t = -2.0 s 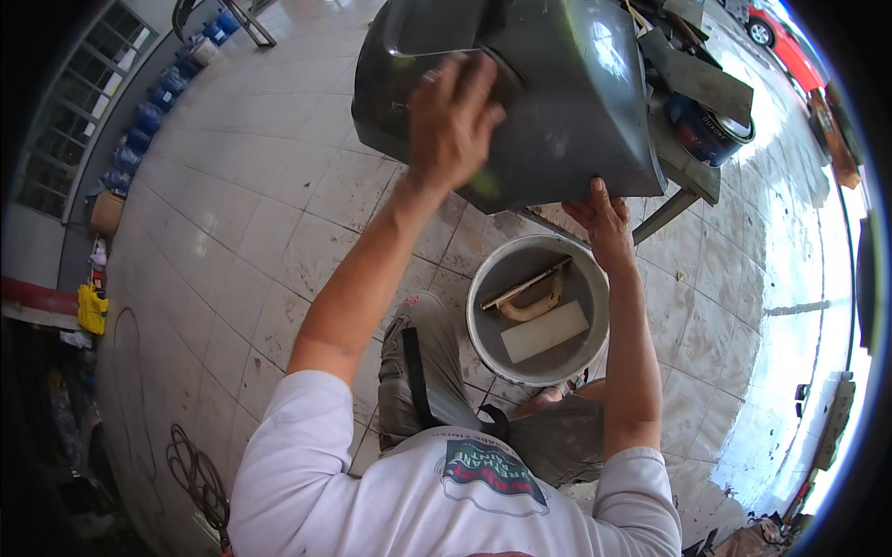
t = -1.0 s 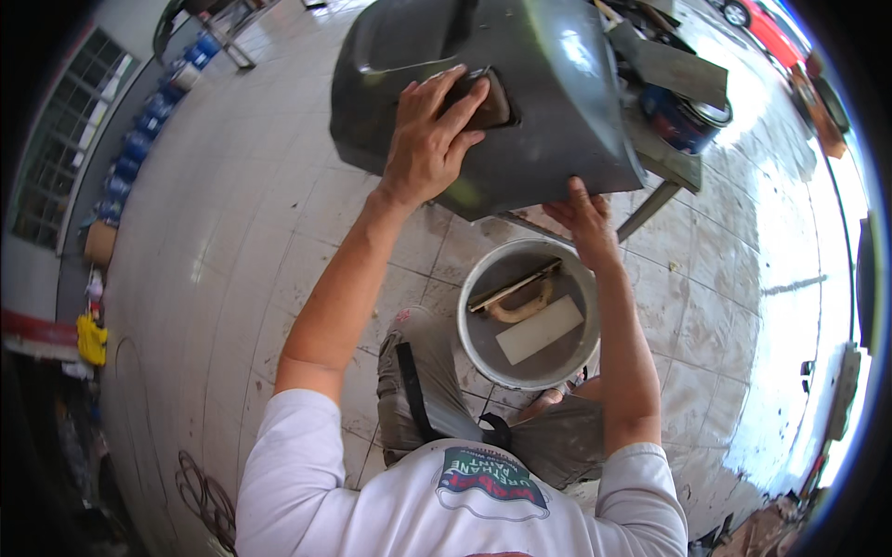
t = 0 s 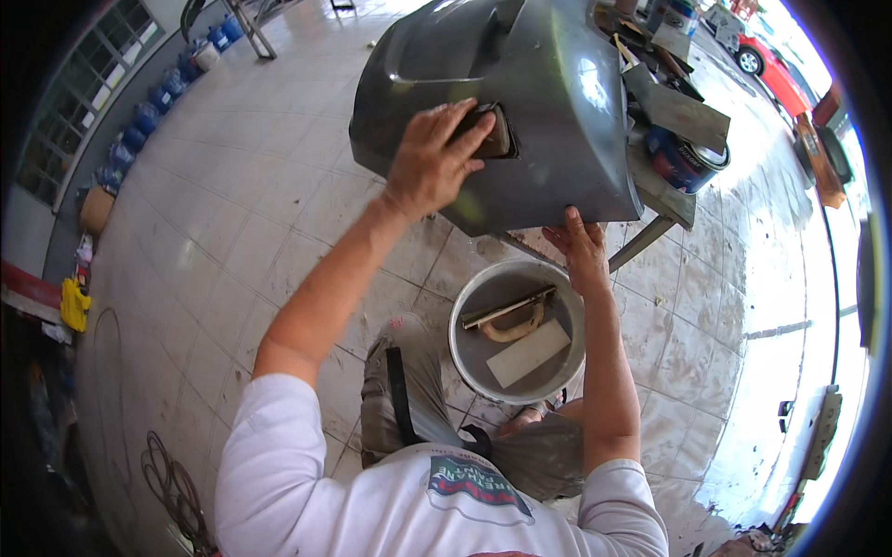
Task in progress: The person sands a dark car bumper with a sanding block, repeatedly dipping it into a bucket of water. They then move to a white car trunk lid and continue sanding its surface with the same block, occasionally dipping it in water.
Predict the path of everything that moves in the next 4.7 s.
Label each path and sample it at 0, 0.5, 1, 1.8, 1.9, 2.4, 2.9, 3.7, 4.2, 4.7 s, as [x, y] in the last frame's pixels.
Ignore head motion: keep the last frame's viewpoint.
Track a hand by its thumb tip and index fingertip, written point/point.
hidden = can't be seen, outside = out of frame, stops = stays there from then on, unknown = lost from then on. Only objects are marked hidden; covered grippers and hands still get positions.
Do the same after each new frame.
dark sandpaper-wrapped sanding block: [488, 132] [446, 68] [484, 112] [375, 80] [414, 85] [377, 77] [413, 96] [358, 95] [399, 72] [474, 141]
left hand: [478, 151]/[489, 109] [459, 99]/[445, 58] [467, 125]/[469, 81] [396, 97]/[379, 71] [413, 105]/[404, 72] [398, 86]/[373, 66] [415, 104]/[396, 74] [378, 105]/[355, 86] [427, 95]/[406, 64] [469, 152]/[468, 112]

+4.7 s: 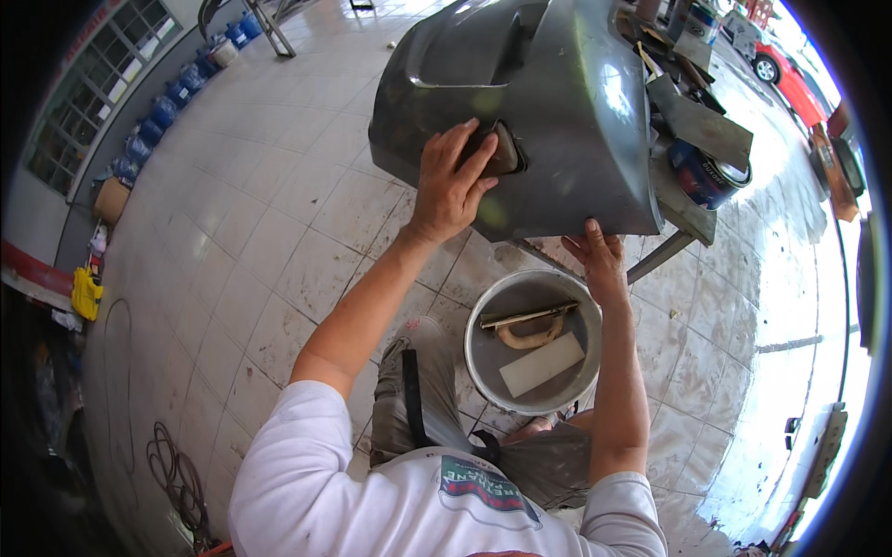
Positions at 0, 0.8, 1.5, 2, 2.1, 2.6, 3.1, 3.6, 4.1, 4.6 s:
dark sandpaper-wrapped sanding block: [498, 149] [452, 187] [435, 166] [482, 216] [503, 247] [453, 195] [421, 167] [473, 212] [505, 245] [483, 229]
left hand: [492, 160]/[492, 120] [477, 200]/[444, 175] [475, 200]/[430, 179] [496, 223]/[467, 197] [511, 249]/[493, 218] [480, 211]/[445, 183] [452, 183]/[419, 168] [490, 228]/[452, 205] [509, 243]/[478, 217] [500, 236]/[458, 217]
right hand: [590, 220]/[581, 217] [564, 217]/[544, 223] [563, 216]/[542, 217] [557, 217]/[537, 221] [556, 216]/[535, 225] [558, 218]/[535, 226] [559, 218]/[537, 224] [565, 215]/[540, 224] [567, 216]/[547, 222] [567, 215]/[545, 218]

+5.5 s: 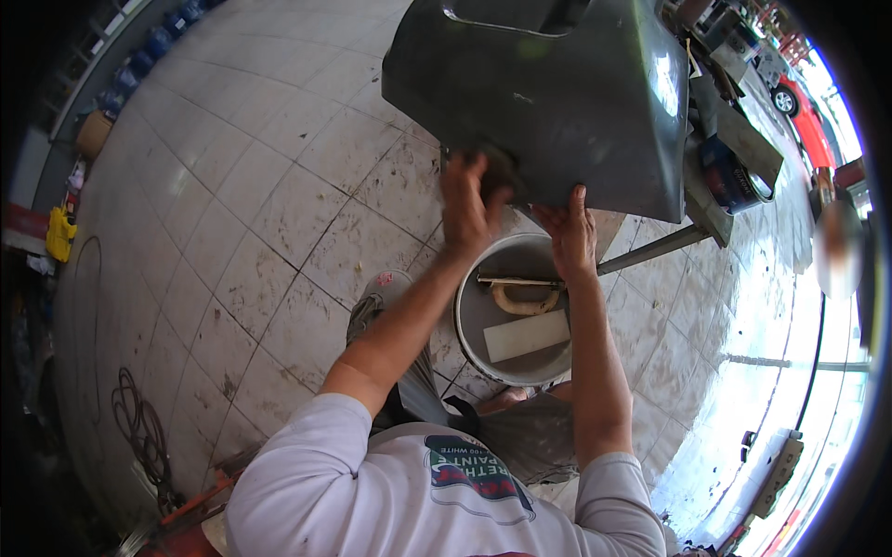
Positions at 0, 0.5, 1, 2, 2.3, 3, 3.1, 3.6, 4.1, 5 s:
dark sandpaper-wrapped sanding block: [495, 171] [416, 119] [397, 99] [437, 84] [518, 200] [509, 189] [455, 133] [505, 92] [541, 69] [578, 152]
left hand: [509, 192]/[478, 161] [437, 124]/[404, 106] [419, 98]/[387, 89] [473, 111]/[441, 77] [527, 216]/[516, 180] [504, 191]/[493, 156] [474, 134]/[448, 104] [515, 118]/[495, 82] [575, 99]/[566, 52] [581, 177]/[588, 138]
right hand: [582, 186]/[549, 186] [586, 186]/[556, 184] [587, 187]/[557, 183] [586, 186]/[554, 182] [573, 185]/[546, 192] [577, 183]/[549, 185] [606, 186]/[570, 179] [664, 211]/[630, 184] [660, 208]/[623, 182] [655, 202]/[614, 175]

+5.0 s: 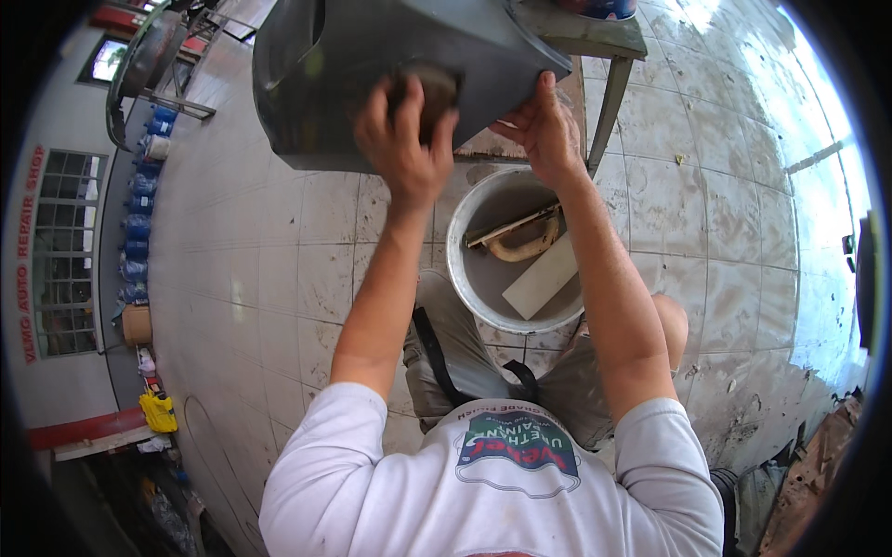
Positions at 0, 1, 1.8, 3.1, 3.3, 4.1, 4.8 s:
dark sandpaper-wrapped sanding block: [425, 97] [413, 48] [351, 50] [431, 238] [452, 241] [466, 238] [538, 231]
left hand: [453, 112]/[418, 81] [456, 63]/[414, 30] [441, 62]/[396, 25] [389, 232]/[424, 208] [425, 231]/[451, 218] [454, 230]/[450, 207] [538, 218]/[529, 213]
right hand: [547, 72]/[502, 79] [589, 87]/[502, 93] [581, 85]/[500, 84] [548, 292]/[556, 290] [548, 287]/[554, 282] [388, 165]/[355, 155] [535, 288]/[540, 242]

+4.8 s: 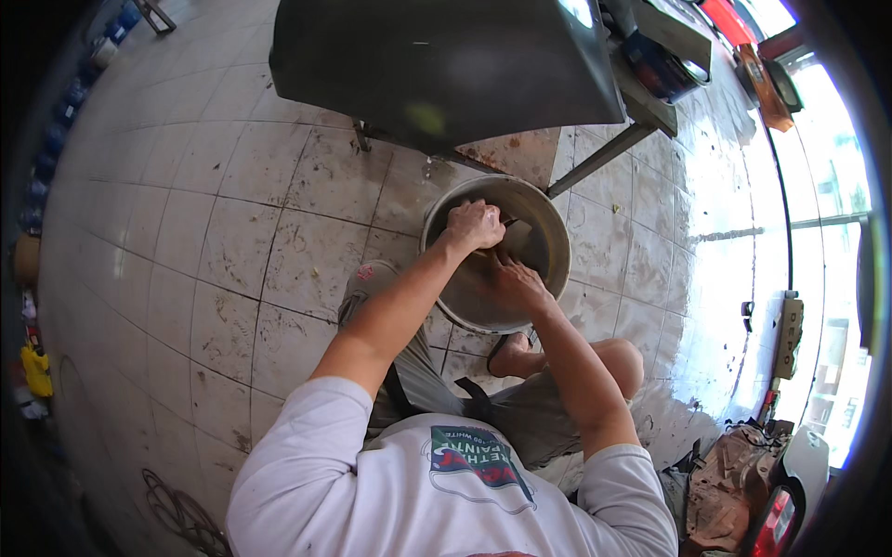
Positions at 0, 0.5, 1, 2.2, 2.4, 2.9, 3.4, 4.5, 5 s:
dark sandpaper-wrapped sanding block: [493, 234] [463, 232] [492, 214] [464, 211] [458, 205] [477, 222] [467, 231] [491, 238] [486, 222]
left hand: [499, 222]/[487, 216] [489, 211]/[478, 220] [489, 200]/[485, 174] [427, 194]/[457, 188] [414, 186]/[447, 180] [428, 188]/[474, 197] [425, 192]/[473, 207] [495, 215]/[489, 184] [464, 201]/[490, 193]
right hand: [482, 287]/[493, 245] [497, 261]/[502, 260] [504, 202]/[497, 208] [481, 200]/[508, 171] [474, 216]/[495, 177] [479, 275]/[467, 243] [487, 259]/[476, 243] [509, 203]/[501, 189] [493, 216]/[531, 171]

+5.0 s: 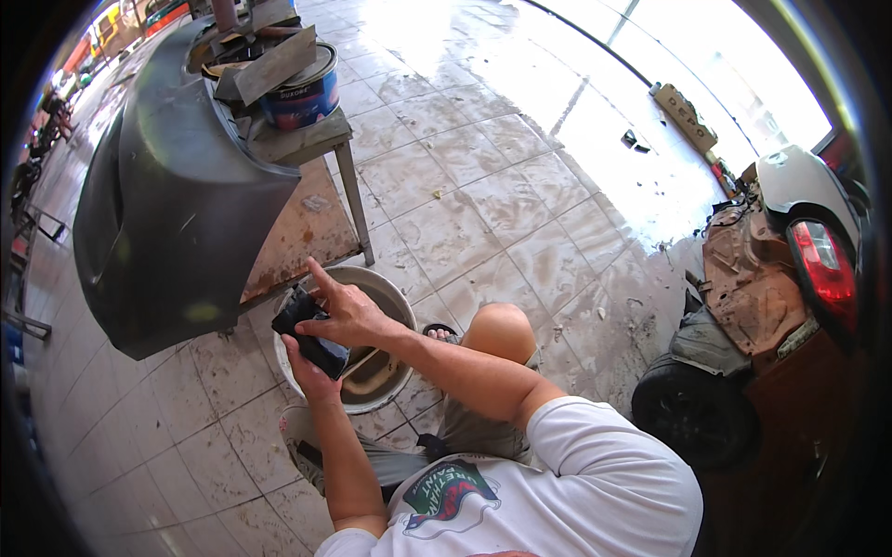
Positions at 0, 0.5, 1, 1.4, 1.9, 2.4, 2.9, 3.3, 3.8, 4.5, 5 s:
dark sandpaper-wrapped sanding block: [312, 334] [348, 315] [179, 339] [174, 328] [239, 304] [185, 340] [229, 328] [212, 325] [174, 353] [173, 326] [174, 342]
left hand: [287, 334]/[305, 306] [356, 312]/[344, 318] [202, 326]/[157, 332] [206, 312]/[169, 324] [244, 303]/[201, 304] [226, 330]/[191, 332] [233, 333]/[203, 317] [224, 339]/[200, 321] [203, 345]/[172, 351] [211, 314]/[171, 319] [176, 342]/[161, 343]
right hand: [303, 331]/[306, 269] [278, 253]/[286, 244] [243, 271]/[241, 279] [242, 272]/[242, 274] [248, 251]/[242, 279] [245, 249]/[244, 272] [246, 249]/[245, 272] [245, 249]/[245, 271] [247, 249]/[246, 261] [250, 252]/[249, 276] [257, 268]/[254, 285]

